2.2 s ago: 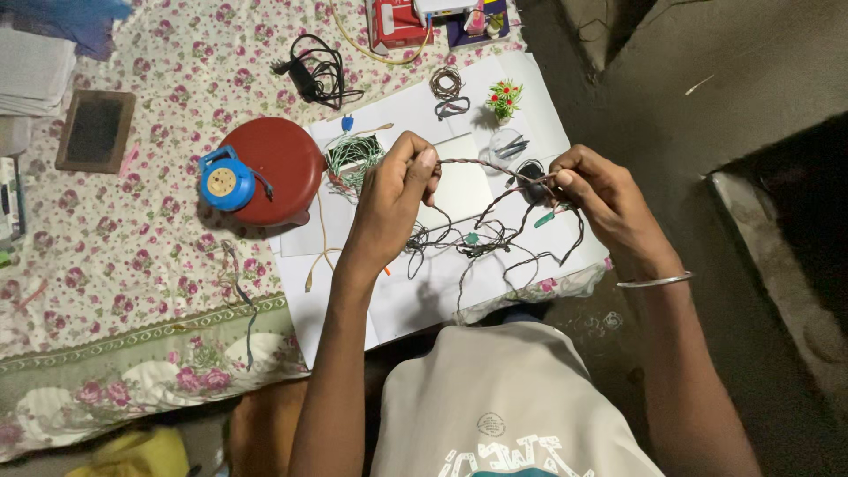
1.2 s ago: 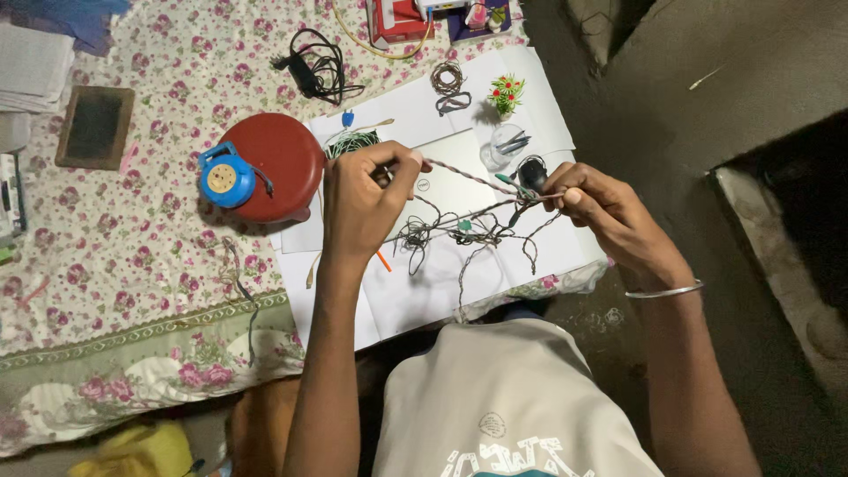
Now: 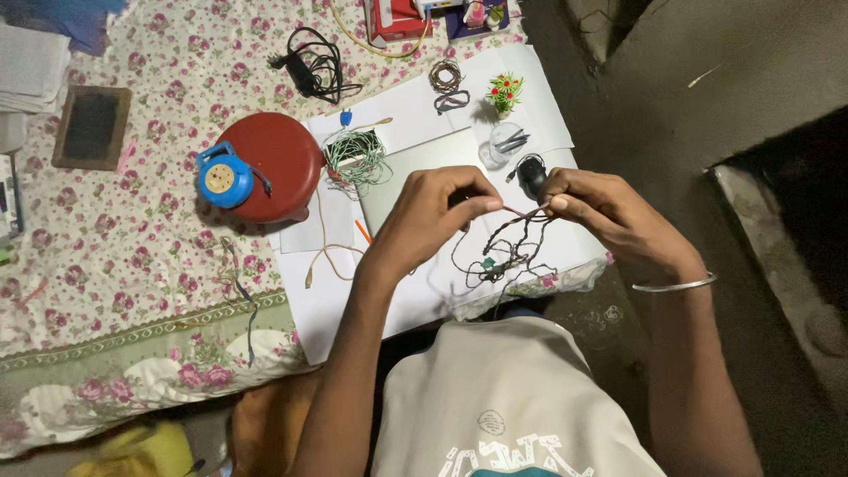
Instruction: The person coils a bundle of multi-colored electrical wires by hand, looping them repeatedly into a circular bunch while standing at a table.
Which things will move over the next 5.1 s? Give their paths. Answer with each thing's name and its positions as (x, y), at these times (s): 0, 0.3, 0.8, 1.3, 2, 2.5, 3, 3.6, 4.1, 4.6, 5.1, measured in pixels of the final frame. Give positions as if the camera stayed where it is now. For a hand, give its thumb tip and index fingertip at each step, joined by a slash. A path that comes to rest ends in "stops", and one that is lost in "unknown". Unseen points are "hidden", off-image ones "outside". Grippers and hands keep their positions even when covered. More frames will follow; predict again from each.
red and green twisted wire: (509, 209) (488, 215) (503, 195) (520, 209) (517, 203) (514, 210) (517, 209) (521, 209) (474, 164) (484, 195) (466, 181)
dark twisted wire: (509, 257) (511, 260) (493, 249) (502, 245) (491, 241) (496, 248) (496, 241) (493, 247) (487, 235) (477, 248) (487, 236)
left hand: (497, 202)/(490, 201) (484, 187)/(476, 187) (483, 183)/(467, 195) (508, 208)/(497, 203) (506, 201)/(496, 202) (515, 215)/(505, 209) (504, 215)/(495, 208) (518, 213)/(505, 208) (451, 170)/(441, 183) (465, 178)/(457, 183) (435, 155)/(428, 166)
right hand: (553, 201)/(551, 211) (554, 202)/(553, 215) (554, 200)/(551, 218) (558, 193)/(551, 211) (551, 192)/(551, 212) (555, 190)/(552, 211) (558, 197)/(558, 214) (549, 190)/(544, 209) (555, 178)/(554, 199) (546, 189)/(544, 207) (569, 180)/(557, 192)

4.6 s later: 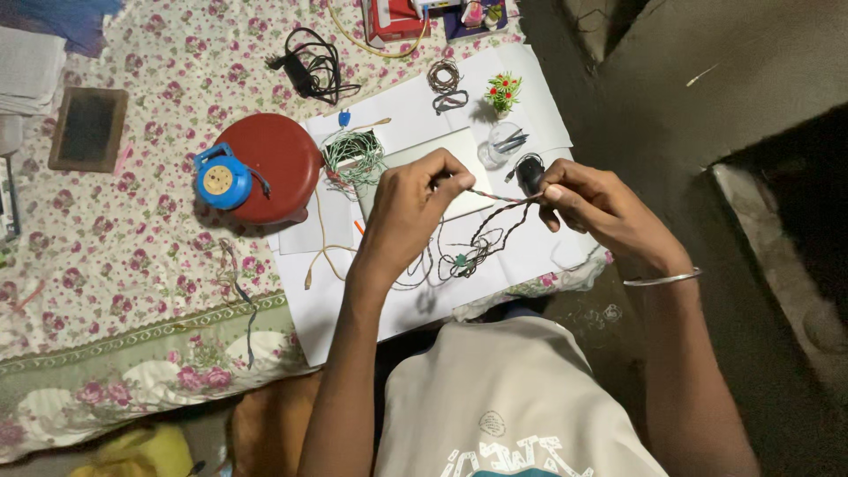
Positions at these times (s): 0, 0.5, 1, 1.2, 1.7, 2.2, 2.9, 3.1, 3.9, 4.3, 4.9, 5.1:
red and green twisted wire: (488, 195) (469, 180) (472, 193) (528, 198) (524, 209) (469, 167) (496, 211) (512, 209) (429, 143) (498, 184) (553, 217) (540, 238)
dark twisted wire: (480, 248) (490, 236) (495, 235) (491, 239) (493, 243) (499, 239) (495, 244) (489, 243) (517, 249) (505, 258) stops
left hand: (468, 177)/(461, 182) (438, 154)/(432, 165) (447, 163)/(447, 170) (514, 194)/(506, 190) (513, 209)/(502, 204) (427, 160)/(423, 168) (485, 197)/(485, 172) (500, 209)/(491, 211) (408, 157)/(408, 171) (487, 185)/(478, 190) (451, 236)/(447, 235) (445, 229)/(440, 228)
right hand: (550, 188)/(547, 206) (573, 179)/(561, 191) (574, 179)/(567, 187) (558, 184)/(553, 193) (563, 186)/(556, 196) (580, 187)/(572, 197) (553, 199)/(549, 210) (552, 198)/(548, 209) (537, 187)/(531, 165) (525, 194)/(494, 183) (795, 114)/(744, 138) (765, 119)/(725, 157)

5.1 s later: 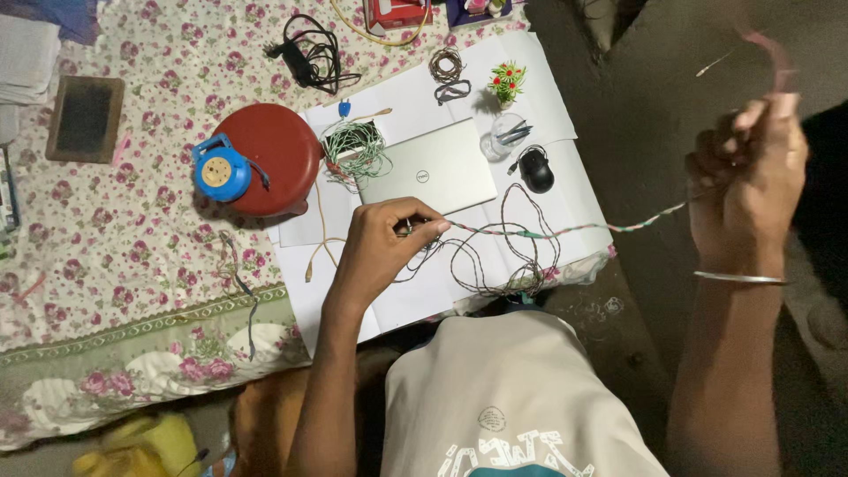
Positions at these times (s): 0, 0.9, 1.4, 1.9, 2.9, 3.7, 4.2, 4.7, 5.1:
red and green twisted wire: (543, 235) (513, 280) (518, 279) (505, 214) (513, 133) (540, 181) (512, 200) stops
left hand: (446, 224)/(441, 224) (476, 224)/(465, 224) (480, 223)/(471, 221) (517, 216)/(492, 205) (349, 193)/(343, 197) (488, 205)/(489, 209) (504, 203)/(504, 204) (466, 213)/(462, 208) (458, 219)/(452, 215)
right hand: (779, 113)/(735, 152) (663, 129)/(641, 168) (627, 144)/(604, 169) (526, 193)/(509, 217) (688, 123)/(647, 158) (687, 141)/(635, 144) (521, 202)/(534, 155) (572, 201)/(576, 213) (585, 197)/(595, 184)

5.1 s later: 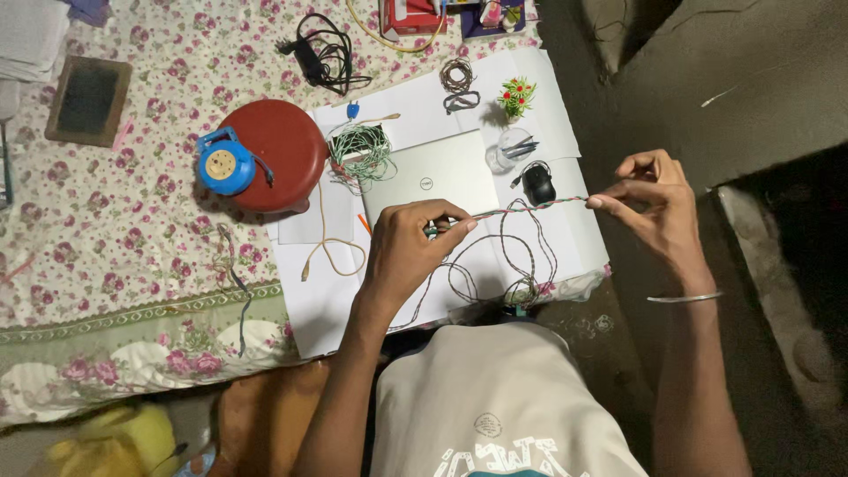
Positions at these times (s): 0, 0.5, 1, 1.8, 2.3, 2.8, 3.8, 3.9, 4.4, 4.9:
red and green twisted wire: (519, 209) (526, 223) (547, 235) (523, 241) (527, 241) (512, 223) (525, 201) (518, 198) (493, 219) (506, 234)
left hand: (472, 222)/(465, 218) (499, 232)/(489, 228) (466, 242)/(462, 235) (494, 220)/(495, 233) (510, 238)/(508, 237) (501, 221)/(497, 221) (480, 190)/(499, 217) (466, 185)/(491, 210) (442, 168)/(451, 203) (502, 170)/(479, 179)
right hand: (594, 207)/(604, 195) (585, 175)/(567, 178) (687, 162)/(681, 139) (540, 215)/(542, 189) (516, 217)/(519, 193) (539, 205)/(531, 196) (606, 168)/(607, 207) (598, 171)/(597, 209) (551, 193)/(523, 212) (496, 207)/(492, 199)

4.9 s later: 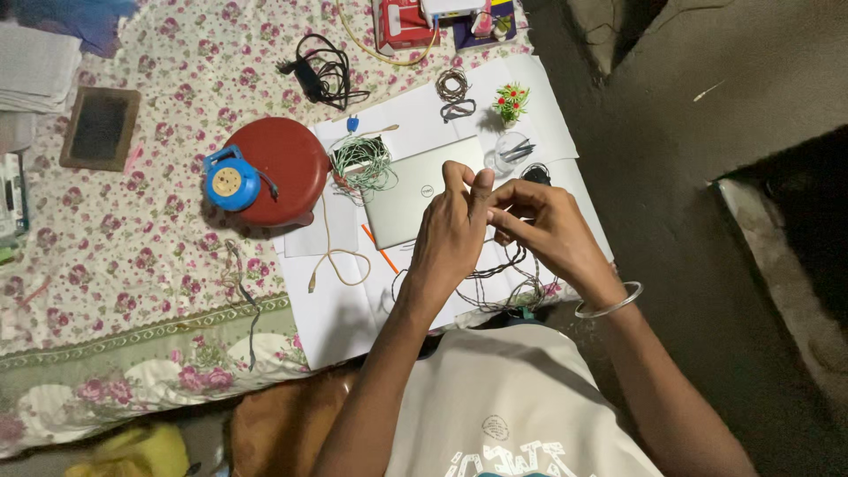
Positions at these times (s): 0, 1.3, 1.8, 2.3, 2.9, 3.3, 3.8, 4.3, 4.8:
red and green twisted wire: (497, 236) (503, 216) (494, 219) (501, 232) (501, 211) (493, 233) (499, 243) (500, 246) (503, 254)
left hand: (488, 174)/(469, 185) (472, 190)/(482, 228) (459, 183)/(460, 220) (491, 181)/(485, 222) (459, 191)/(463, 226) (464, 179)/(447, 223) (465, 183)/(457, 227) (461, 199)/(445, 228) (476, 201)/(454, 234)
right hand: (486, 210)/(482, 203) (503, 182)/(501, 186) (519, 181)/(510, 191) (496, 200)/(504, 228) (525, 162)/(524, 194) (523, 187)/(508, 227) (513, 194)/(504, 216) (538, 209)/(522, 224) (536, 229)/(538, 245)

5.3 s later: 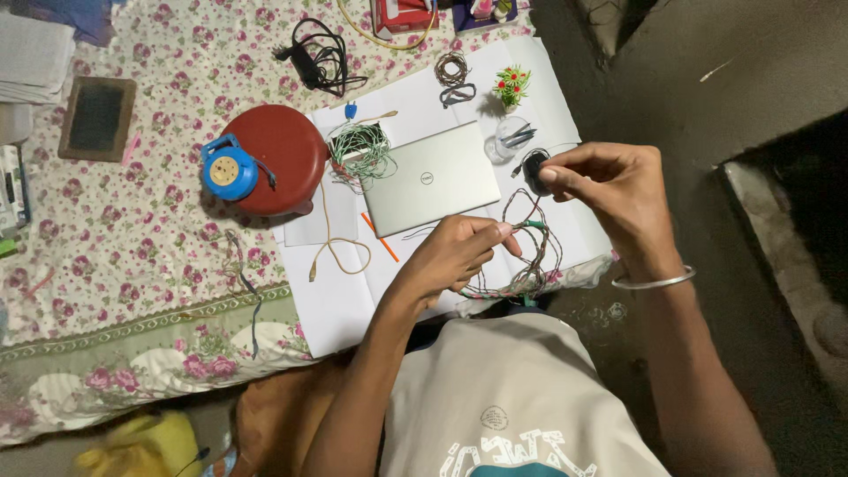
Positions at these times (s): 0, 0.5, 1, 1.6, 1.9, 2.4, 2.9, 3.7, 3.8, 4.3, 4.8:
red and green twisted wire: (514, 258) (495, 239) (504, 250) (501, 262) (499, 255) (496, 253) (493, 253) (497, 257) (497, 257) (497, 261) (503, 268)
left hand: (506, 224)/(511, 257) (475, 196)/(486, 229) (487, 218)/(484, 251) (479, 229)/(476, 262) (474, 219)/(474, 253) (471, 213)/(475, 248) (475, 215)/(479, 253) (486, 218)/(473, 262) (485, 218)/(475, 257) (479, 242)/(478, 238) (499, 248)/(485, 257)
right hand: (548, 174)/(548, 166) (511, 217)/(526, 203) (517, 216)/(510, 202) (535, 204)/(535, 194) (518, 221)/(507, 199) (507, 226)/(500, 196) (509, 223)/(507, 206) (521, 226)/(518, 210) (521, 225)/(517, 208) (520, 224)/(516, 216) (509, 245)/(504, 237)

